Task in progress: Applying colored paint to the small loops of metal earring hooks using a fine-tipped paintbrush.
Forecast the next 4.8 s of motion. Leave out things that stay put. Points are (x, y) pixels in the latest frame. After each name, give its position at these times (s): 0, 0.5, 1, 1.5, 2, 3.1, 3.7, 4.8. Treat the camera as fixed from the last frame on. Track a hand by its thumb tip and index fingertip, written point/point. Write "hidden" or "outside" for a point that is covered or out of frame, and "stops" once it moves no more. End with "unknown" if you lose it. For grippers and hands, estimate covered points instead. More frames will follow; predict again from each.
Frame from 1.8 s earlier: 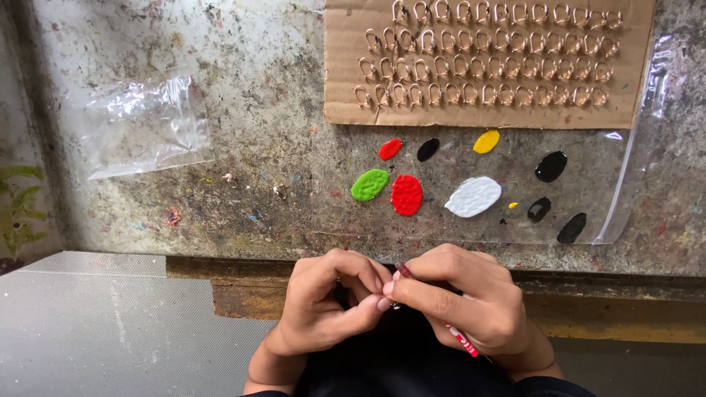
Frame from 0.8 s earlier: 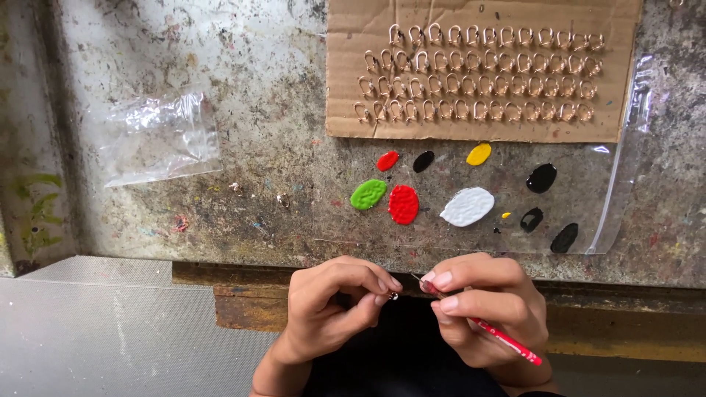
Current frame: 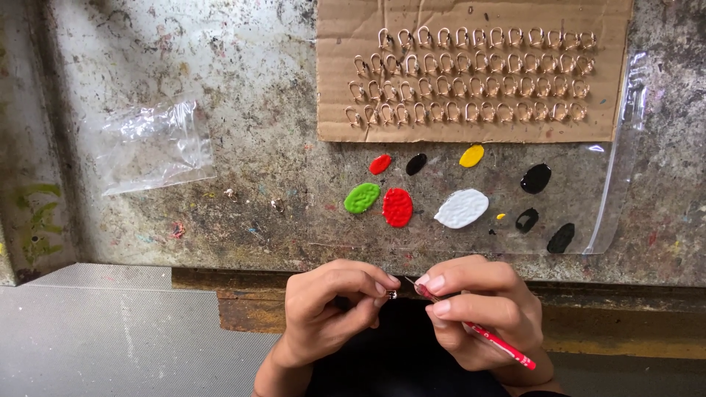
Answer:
red fine-tipped paintbrush: (474, 326) (480, 340) (589, 352) (580, 343) (577, 341) (576, 339) (637, 330) (619, 304)
rose-gold metal earring hook: (392, 293) (383, 315) (373, 180) (362, 39) (363, 41) (365, 46) stops
rose-gold metal earring hook: (277, 205) (277, 205) (277, 205) (277, 205) (277, 205) (279, 211) hidden (356, 313)
left hand: (382, 292)/(378, 294) (380, 307)/(377, 313) (344, 134)/(359, 135) (362, 25)/(370, 17) (368, 28)/(365, 25) (262, 213)/(275, 208) (363, 326)/(362, 314) (358, 319)/(363, 312)
right hand: (435, 311)/(444, 310) (442, 325)/(450, 321) (558, 332)/(568, 338) (552, 322)/(567, 329) (554, 319)/(565, 325) (560, 328)/(586, 330) (609, 299)/(625, 313) (593, 279)/(609, 291)

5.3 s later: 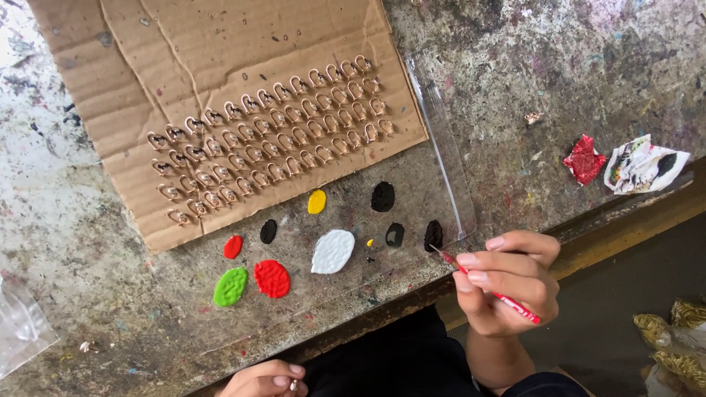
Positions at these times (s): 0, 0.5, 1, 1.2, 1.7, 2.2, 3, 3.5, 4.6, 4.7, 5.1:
red fine-tipped paintbrush: (489, 287) (486, 285) (488, 329) (384, 387) (330, 385) (330, 381) stops
rose-gold metal earring hook: (293, 385) (293, 384) (285, 377) (287, 374) (282, 370) stops
left hand: (296, 394)/(290, 384) (288, 394)/(290, 387) (270, 378)/(270, 382) (267, 379)/(269, 383) (262, 377)/(262, 375) stops
right hand: (466, 270)/(480, 278) (463, 273)/(478, 279) (454, 325)/(473, 320) outside/(361, 389) (292, 387)/(304, 382) (292, 384)/(303, 382) (294, 387)/(304, 379) (293, 387)/(304, 380) (296, 393)/(303, 382) (294, 390)/(304, 381) (295, 386)/(305, 379)

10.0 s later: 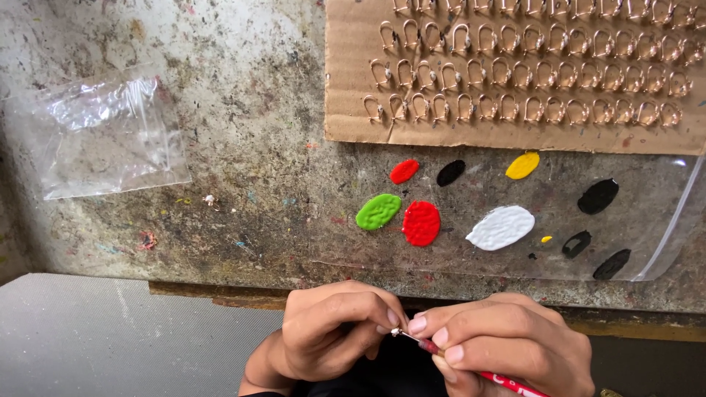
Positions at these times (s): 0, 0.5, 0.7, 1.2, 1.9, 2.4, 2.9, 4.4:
red fine-tipped paintbrush: (477, 371) (476, 371) (476, 371) (477, 373) (552, 385) outside outside (474, 376)
left hand: (383, 316)/(389, 320) (383, 317)/(389, 320) (383, 317)/(388, 320) (382, 317)/(387, 320) (391, 330)/(385, 328) (413, 340)/(397, 339) (403, 339)/(390, 335) (381, 323)/(384, 324)
right hand: (438, 363)/(450, 360) (437, 362)/(448, 360) (439, 364)/(449, 360) (440, 363)/(449, 361) (505, 360)/(534, 372) outside outside (428, 362)/(435, 359)

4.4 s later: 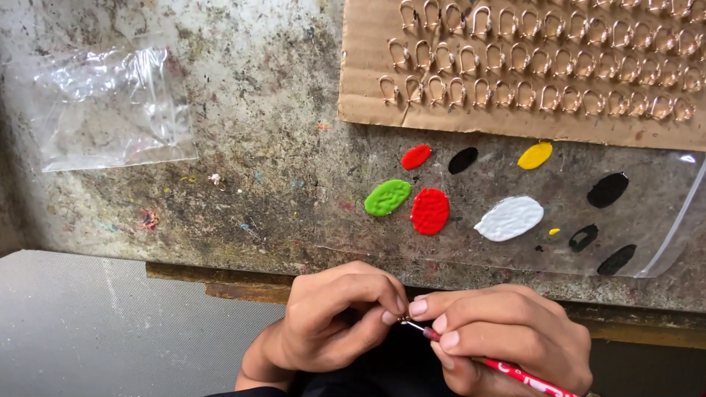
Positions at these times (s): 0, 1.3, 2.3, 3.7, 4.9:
red fine-tipped paintbrush: (488, 361) (485, 357) (484, 356) (481, 349) (469, 340)
rose-gold metal earring hook: (404, 319) (405, 317) (406, 316) (408, 304) (410, 298)
left hand: (391, 307)/(394, 309) (391, 306)/(395, 307) (393, 305)/(396, 306) (395, 298)/(396, 292) (396, 290)/(399, 287)
right hand: (440, 346)/(447, 343) (445, 353)/(447, 343) (448, 351)/(447, 343) (447, 334)/(453, 336) (443, 329)/(446, 333)

